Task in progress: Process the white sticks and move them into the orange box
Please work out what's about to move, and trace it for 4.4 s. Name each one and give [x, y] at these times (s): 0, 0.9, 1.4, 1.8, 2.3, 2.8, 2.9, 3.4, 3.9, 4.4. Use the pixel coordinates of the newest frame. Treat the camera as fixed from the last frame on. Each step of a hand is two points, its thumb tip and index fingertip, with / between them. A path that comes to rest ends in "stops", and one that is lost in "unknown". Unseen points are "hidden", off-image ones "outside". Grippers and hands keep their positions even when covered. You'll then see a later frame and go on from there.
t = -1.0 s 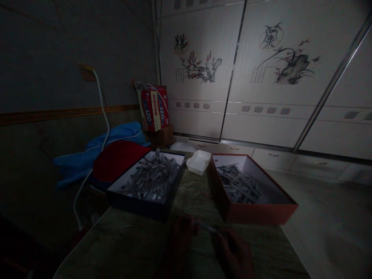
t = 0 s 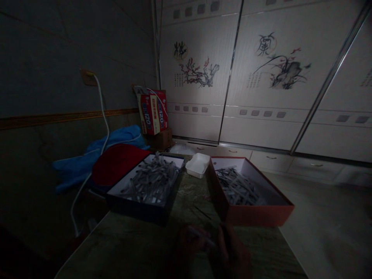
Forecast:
white translucent stick: [203, 237] [237, 196] hidden hidden hidden hidden hidden hidden hidden hidden
white translucent stick: hidden hidden hidden hidden [203, 227] [205, 222] [204, 226] [201, 226] [195, 223] [195, 226]
left hand: [205, 237]/[204, 234] [209, 243]/[209, 240] [146, 183]/[152, 182] [148, 178]/[148, 181] [197, 211]/[198, 216] [199, 235]/[204, 230] [198, 233]/[200, 224] [195, 222]/[193, 223] [191, 218]/[191, 220] [190, 216]/[192, 224]
right hand: [217, 236]/[216, 228] [240, 213]/[236, 206] unknown

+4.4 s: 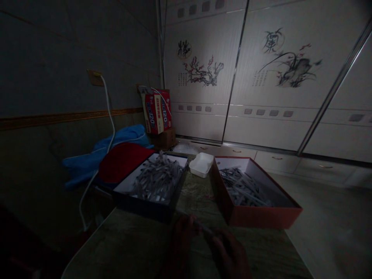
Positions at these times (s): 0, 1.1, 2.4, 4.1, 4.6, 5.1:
white translucent stick: [199, 225] [198, 224] [189, 221] [188, 219] [191, 221] [197, 223]
left hand: [194, 215]/[195, 222] [195, 216]/[197, 221] [190, 215]/[190, 218] [190, 216]/[190, 217] [191, 214]/[192, 217] [200, 223]/[202, 221]
right hand: [215, 238]/[212, 237] [218, 237]/[216, 246] [221, 235]/[220, 232] unknown

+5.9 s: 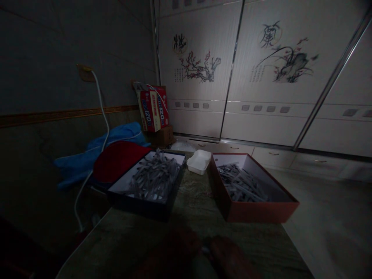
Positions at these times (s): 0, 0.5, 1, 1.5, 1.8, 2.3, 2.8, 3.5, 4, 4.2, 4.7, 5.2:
white translucent stick: [205, 249] [217, 225] [230, 201] hidden hidden hidden hidden hidden hidden hidden hidden hidden
white translucent stick: hidden hidden hidden hidden hidden [148, 164] [196, 226] [206, 226] [199, 221] stops
right hand: [211, 258]/[205, 256] [234, 245]/[227, 236] [250, 211]/[246, 204] [243, 213]/[239, 209] [225, 232]/[220, 229] [227, 231]/[221, 230] [225, 225]/[219, 225] [220, 229]/[215, 231] [217, 235]/[213, 243] [215, 236]/[214, 238] [218, 235]/[214, 242] [216, 235]/[213, 238]

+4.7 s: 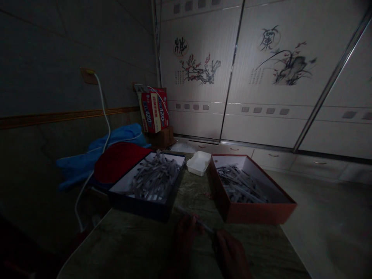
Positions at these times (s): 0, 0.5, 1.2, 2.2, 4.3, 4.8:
white translucent stick: [198, 222] [197, 222] [198, 222] [191, 220] [203, 235] [205, 255]
left hand: [197, 216]/[197, 221] [197, 217]/[195, 218] [195, 216]/[196, 219] [191, 213]/[191, 215] [196, 241]/[204, 237] [196, 240]/[199, 231]
right hand: [217, 236]/[213, 243] [215, 235]/[213, 238] [215, 237]/[212, 241] [247, 190]/[246, 185] unknown

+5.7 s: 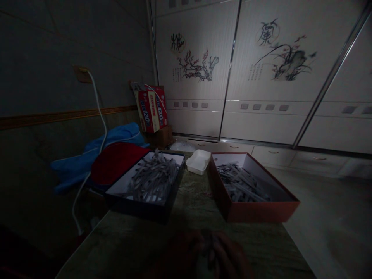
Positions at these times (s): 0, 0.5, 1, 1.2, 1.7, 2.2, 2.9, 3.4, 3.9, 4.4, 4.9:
white translucent stick: [206, 246] [247, 177] hidden hidden hidden hidden hidden hidden hidden hidden hidden
left hand: [202, 244]/[207, 252] [181, 231]/[182, 218] [151, 184]/[155, 182] [146, 182]/[147, 182] [147, 186]/[145, 184] [147, 187]/[147, 184] [190, 238]/[197, 234] [198, 226]/[198, 223] [194, 219]/[197, 223] stops
right hand: [214, 244]/[205, 246] [261, 182]/[260, 175] [226, 234]/[219, 226] [221, 233]/[214, 228] [219, 229]/[214, 231] [219, 231]/[214, 232] [216, 224]/[212, 241] [222, 226]/[217, 237] [217, 230]/[216, 246] [215, 232]/[214, 240] [216, 231]/[213, 239]

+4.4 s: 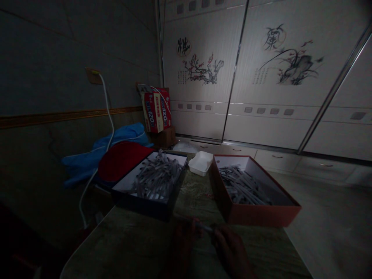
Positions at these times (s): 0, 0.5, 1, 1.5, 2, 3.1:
white translucent stick: [201, 226] [201, 226] [201, 225] [201, 226] [200, 226] [191, 223]
right hand: [215, 232]/[214, 240] [216, 231]/[213, 239] [216, 231]/[213, 242] [214, 232]/[211, 235] [215, 230]/[210, 233] [273, 212]/[276, 225]

